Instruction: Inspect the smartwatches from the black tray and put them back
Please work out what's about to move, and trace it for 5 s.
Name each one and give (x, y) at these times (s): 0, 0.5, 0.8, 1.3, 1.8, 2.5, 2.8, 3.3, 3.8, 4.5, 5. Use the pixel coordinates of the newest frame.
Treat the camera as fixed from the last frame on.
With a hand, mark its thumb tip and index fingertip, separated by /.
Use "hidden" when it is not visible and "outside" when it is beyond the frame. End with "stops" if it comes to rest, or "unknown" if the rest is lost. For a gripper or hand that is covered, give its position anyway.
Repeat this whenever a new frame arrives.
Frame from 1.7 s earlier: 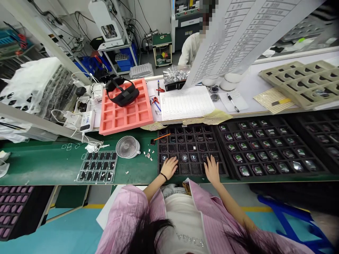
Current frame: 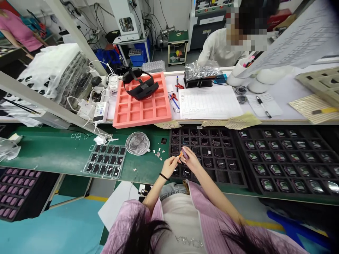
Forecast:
orange pry tool: (180, 155) (183, 154) (182, 156) (178, 153) (155, 152) (166, 156) (179, 156) (184, 156) (186, 157) (159, 151) (164, 152)
purple smartwatch: (184, 152) (188, 152) (187, 153) (183, 156) (178, 156) (176, 159) stops
left hand: (179, 156)/(180, 163) (182, 156)/(182, 164) (183, 156)/(181, 164) (180, 153)/(178, 161) (158, 154)/(159, 159) (166, 156)/(168, 159) (178, 157)/(179, 162) (184, 157)/(183, 165) (185, 157)/(182, 166) (161, 153)/(161, 158) (164, 152)/(165, 154)
right hand: (183, 148)/(182, 149) (186, 146)/(186, 150) (184, 147)/(184, 151) (181, 150)/(182, 154) (175, 153)/(176, 154) (182, 160)/(187, 161) (184, 154)/(184, 151) (186, 149)/(187, 150) (184, 149)/(187, 156) (187, 156)/(187, 157) (194, 160)/(197, 159)

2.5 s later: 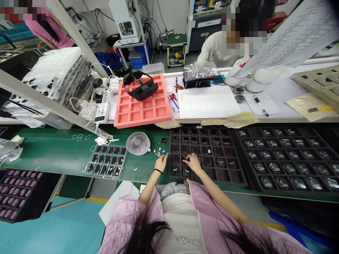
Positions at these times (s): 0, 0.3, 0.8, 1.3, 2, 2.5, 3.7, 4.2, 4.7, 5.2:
orange pry tool: (166, 155) (179, 155) (183, 154) (185, 155) (160, 151) (164, 152) (196, 154) (197, 154) (196, 155) (170, 151)
purple smartwatch: (198, 160) (198, 160) (198, 160) (198, 160) (198, 160) (197, 159) (200, 151) (201, 153) (199, 157) (202, 156)
left hand: (166, 156)/(168, 158) (177, 156)/(179, 161) (183, 155)/(183, 164) (184, 155)/(182, 164) (161, 153)/(161, 158) (164, 152)/(165, 154) (197, 156)/(196, 162) (197, 155)/(196, 162) (196, 155)/(193, 163) (174, 151)/(173, 157)
right hand: (182, 159)/(187, 160) (184, 153)/(184, 151) (185, 147)/(186, 149) (184, 147)/(186, 155) (186, 156)/(187, 156) (194, 159)/(197, 158) (200, 148)/(199, 145) (198, 147)/(199, 149) (195, 148)/(197, 154) (198, 152)/(199, 154)

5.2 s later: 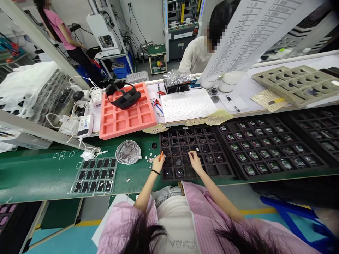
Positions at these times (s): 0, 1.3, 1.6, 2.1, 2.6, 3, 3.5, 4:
orange pry tool: (161, 155) (185, 155) (185, 155) (186, 155) (168, 159) (158, 162) hidden hidden
purple smartwatch: hidden (189, 154) (189, 154) (188, 157) (195, 154) (197, 158) stops
left hand: (165, 155)/(164, 161) (185, 155)/(185, 163) stops
right hand: (187, 153)/(188, 154) (187, 148)/(187, 151) (186, 147)/(188, 154) (185, 150)/(188, 156) (193, 150)/(194, 152) (195, 159)/(193, 159) (184, 181)/(178, 175) (186, 178)/(182, 172)

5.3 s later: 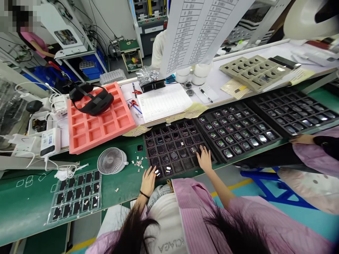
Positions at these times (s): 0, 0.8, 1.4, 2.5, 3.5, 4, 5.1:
orange pry tool: hidden hidden (158, 175) (158, 174) (163, 158) (168, 155) hidden
purple smartwatch: (193, 150) (193, 150) (193, 150) (193, 150) (176, 149) (173, 153) (189, 146)
left hand: (154, 176)/(158, 169) (155, 176)/(157, 168) (155, 177)/(158, 174) (156, 177)/(158, 177) (163, 163)/(164, 164) (167, 157)/(170, 162) unknown
right hand: (198, 152)/(200, 146) (192, 150)/(194, 149) (192, 153)/(194, 147) (192, 147)/(195, 149) (178, 150)/(176, 143) (168, 145)/(170, 146) (186, 143)/(189, 145)

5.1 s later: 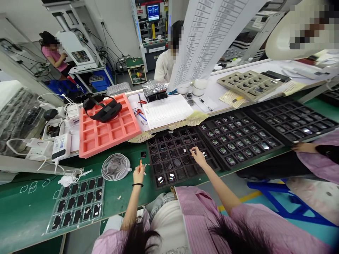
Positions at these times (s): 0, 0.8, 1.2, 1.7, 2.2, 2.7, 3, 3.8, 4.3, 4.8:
orange pry tool: hidden (177, 157) (181, 155) (182, 157) (179, 159) (173, 158) (145, 160) (153, 173) (164, 171) (173, 164)
purple smartwatch: (192, 152) hidden hidden hidden (195, 158) stops
purple smartwatch: hidden (188, 151) (185, 153) (186, 155) (184, 156) (179, 159) (200, 151) (204, 156) stops
purple smartwatch: (171, 177) (171, 177) (171, 177) (171, 177) (171, 177) (171, 177) (171, 177) (172, 177) (171, 170) (175, 161)
right hand: (189, 149)/(191, 151) (190, 149)/(189, 148) (182, 147)/(183, 150) (182, 148)/(185, 152) (179, 148)/(182, 156) (180, 154)/(180, 155) (199, 148)/(200, 149) (170, 177)/(171, 177) (171, 168)/(171, 167) (172, 156)/(174, 158)

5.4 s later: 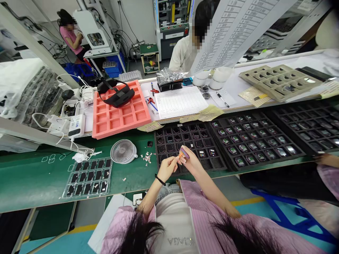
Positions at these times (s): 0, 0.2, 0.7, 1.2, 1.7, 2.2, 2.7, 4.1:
orange pry tool: (180, 156) (180, 156) (177, 156) (151, 157) (147, 162) (158, 164) (169, 160) (171, 158)
purple smartwatch: (184, 152) (184, 153) (181, 156) (177, 161) (175, 166) (173, 171) stops
purple smartwatch: (164, 170) (164, 170) (164, 170) (164, 170) (164, 171) (166, 161) (170, 158) (174, 156)
left hand: (179, 156)/(180, 165) (179, 157)/(181, 166) (177, 156)/(178, 165) (156, 156)/(156, 162) (148, 162)/(149, 164) (158, 164)/(160, 169) (169, 159)/(172, 168) (171, 159)/(173, 168)
right hand: (182, 146)/(183, 152) (181, 147)/(182, 150) (178, 148)/(181, 157) (176, 156)/(177, 158) (166, 170)/(166, 170) (164, 159)/(164, 157) (166, 152)/(168, 154) (170, 150)/(172, 157)

